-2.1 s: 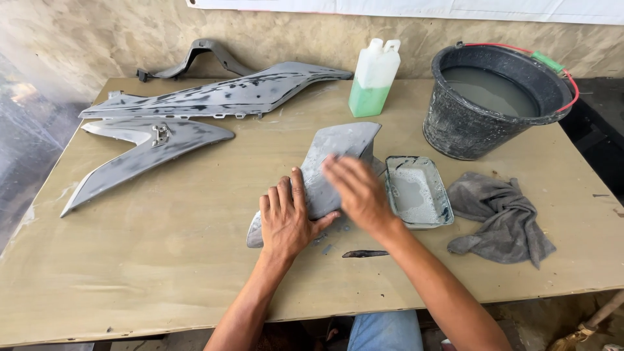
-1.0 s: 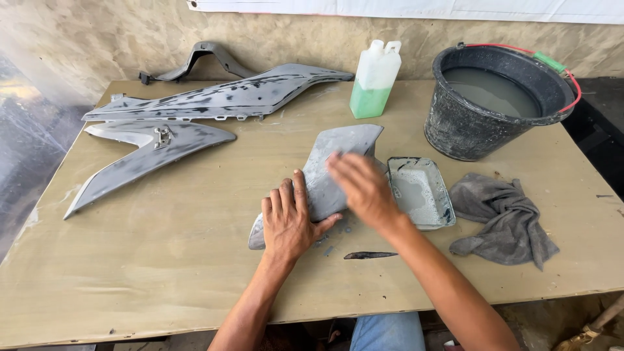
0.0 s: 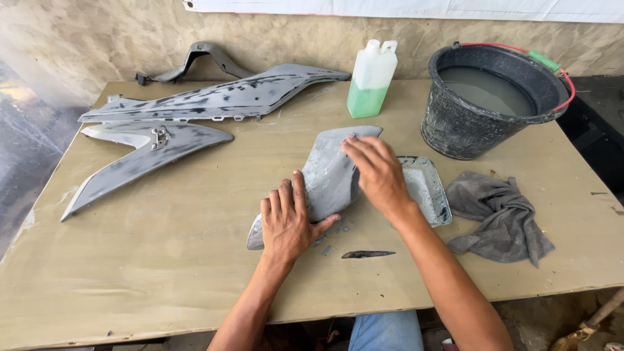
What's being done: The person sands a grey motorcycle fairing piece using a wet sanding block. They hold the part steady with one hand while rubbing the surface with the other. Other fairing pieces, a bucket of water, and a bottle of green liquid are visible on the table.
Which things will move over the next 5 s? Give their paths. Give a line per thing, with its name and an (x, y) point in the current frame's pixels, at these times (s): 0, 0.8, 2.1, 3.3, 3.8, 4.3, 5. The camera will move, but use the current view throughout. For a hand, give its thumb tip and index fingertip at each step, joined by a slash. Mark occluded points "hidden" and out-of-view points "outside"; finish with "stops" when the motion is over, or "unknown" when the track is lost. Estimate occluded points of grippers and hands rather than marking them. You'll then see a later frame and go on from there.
small folded reddish sandpaper: (349, 139) (338, 153) (348, 153) (318, 187) (344, 152) hidden hidden
right hand: (360, 154)/(343, 145) (343, 169)/(331, 162) (353, 167)/(340, 157) (319, 203)/(308, 197) (350, 166)/(336, 157) (324, 197)/(314, 194) (334, 186)/(321, 181)

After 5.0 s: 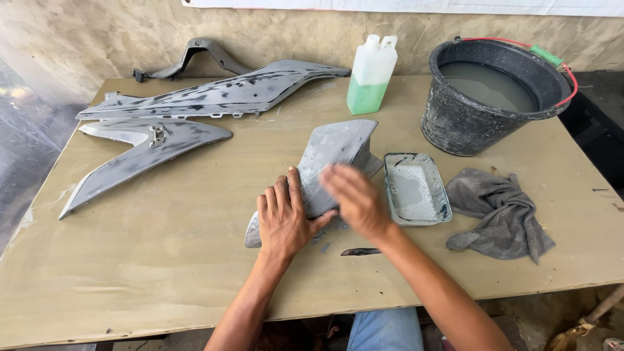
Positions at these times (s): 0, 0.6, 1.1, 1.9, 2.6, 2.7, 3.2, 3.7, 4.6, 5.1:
small grey motorcycle fairing piece: (316, 175) (321, 176) (319, 175) (320, 177) (318, 176) (320, 177) (322, 179) (322, 179) (329, 185) (327, 187)
small folded reddish sandpaper: hidden (347, 149) hidden hidden hidden (343, 144) (370, 132) (351, 142) (341, 154) (347, 147)
left hand: (333, 210)/(292, 168) (336, 212)/(294, 169) (335, 210)/(293, 169) (337, 211)/(295, 170) (335, 209)/(293, 169) (335, 210)/(294, 169) (336, 214)/(297, 171) (337, 212)/(297, 170) (338, 218)/(304, 175) (339, 219)/(304, 175)
right hand: (333, 184)/(320, 178) (350, 164)/(337, 153) (322, 198)/(311, 193) (337, 182)/(325, 176) (340, 177)/(325, 171) (348, 159)/(337, 152) (379, 136)/(361, 125) (350, 148)/(351, 139) (351, 166)/(335, 164) (345, 183)/(329, 182)

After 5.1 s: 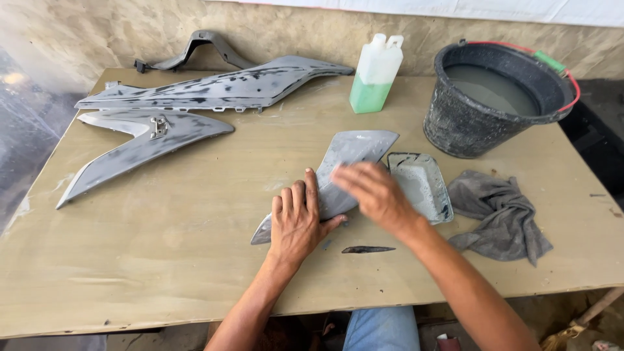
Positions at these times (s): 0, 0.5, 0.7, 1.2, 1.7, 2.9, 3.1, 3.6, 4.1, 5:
small folded reddish sandpaper: (353, 144) (359, 137) (337, 171) (361, 143) (357, 158) (345, 156) (344, 152) (334, 146) (329, 152) (337, 144)
left hand: (343, 216)/(309, 171) (345, 216)/(314, 172) (345, 217)/(314, 172) (345, 205)/(311, 170) (327, 197)/(298, 171) (329, 206)/(311, 184) (328, 205)/(310, 181) (325, 210)/(295, 200) (324, 207)/(291, 205) (328, 209)/(300, 173)
right hand: (349, 180)/(334, 178) (370, 148)/(350, 142) (347, 180)/(332, 179) (372, 156)/(352, 149) (369, 171)/(351, 166) (354, 172)/(336, 163) (354, 168)/(335, 159) (344, 159)/(326, 153) (339, 167)/(320, 161) (346, 160)/(328, 151)

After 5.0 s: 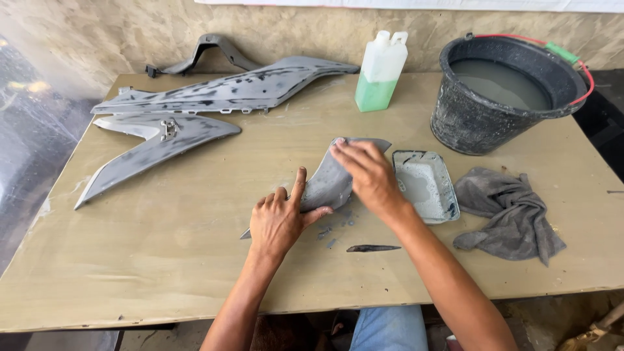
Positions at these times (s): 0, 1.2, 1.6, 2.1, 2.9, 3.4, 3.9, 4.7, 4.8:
small folded reddish sandpaper: (338, 142) (328, 151) (336, 144) (320, 168) (340, 142) (323, 164) (327, 164) (331, 154) (333, 148)
left hand: (329, 207)/(301, 172) (325, 207)/(291, 204) stops
right hand: (347, 158)/(329, 150) (340, 163)/(319, 159) (345, 158)/(325, 150) (331, 178)/(312, 175) (343, 156)/(332, 149) (332, 177)/(318, 175) (336, 174)/(323, 175) (343, 162)/(324, 162) (345, 160)/(324, 158)

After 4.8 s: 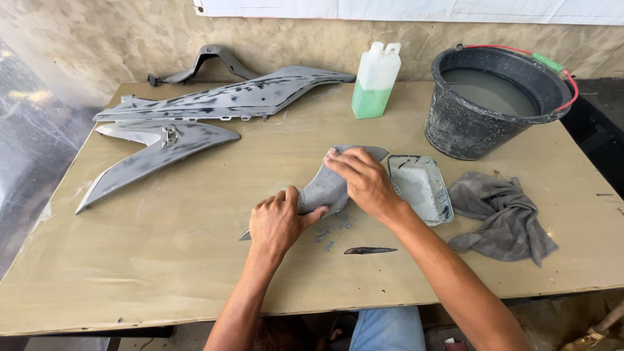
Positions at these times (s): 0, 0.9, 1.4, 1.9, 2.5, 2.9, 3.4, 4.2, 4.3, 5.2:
small folded reddish sandpaper: (331, 152) (325, 157) (330, 153) (328, 149) (327, 157) (333, 147) (333, 146) (327, 166) (322, 175) (339, 146)
right hand: (343, 164)/(323, 162) (336, 169)/(317, 166) (341, 167)/(321, 164) (338, 164)/(320, 158) (340, 170)/(321, 167) (342, 161)/(325, 158) (342, 160)/(326, 155) (337, 179)/(320, 176) (333, 186)/(318, 182) (351, 162)/(331, 154)

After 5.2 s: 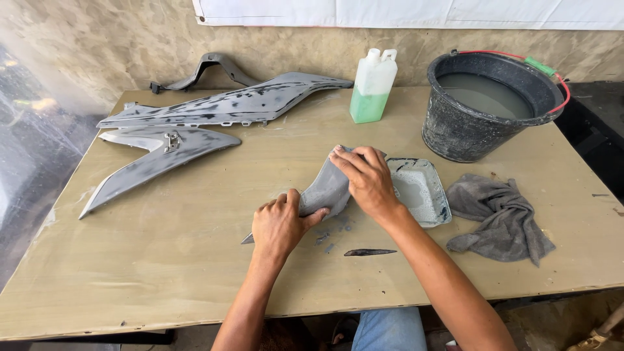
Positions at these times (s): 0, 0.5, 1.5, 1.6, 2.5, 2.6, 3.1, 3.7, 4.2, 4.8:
small folded reddish sandpaper: (337, 149) (339, 149) (330, 164) (338, 148) (330, 175) (344, 154) (346, 153) (338, 161) (329, 166) (322, 178)
right hand: (350, 165)/(330, 156) (347, 162)/(331, 155) (342, 176)/(323, 171) (349, 163)/(330, 155) (340, 187)/(322, 182) (354, 168)/(338, 160) (356, 168)/(339, 160) (346, 176)/(329, 169) (338, 181)/(320, 174) (332, 191)/(316, 187)

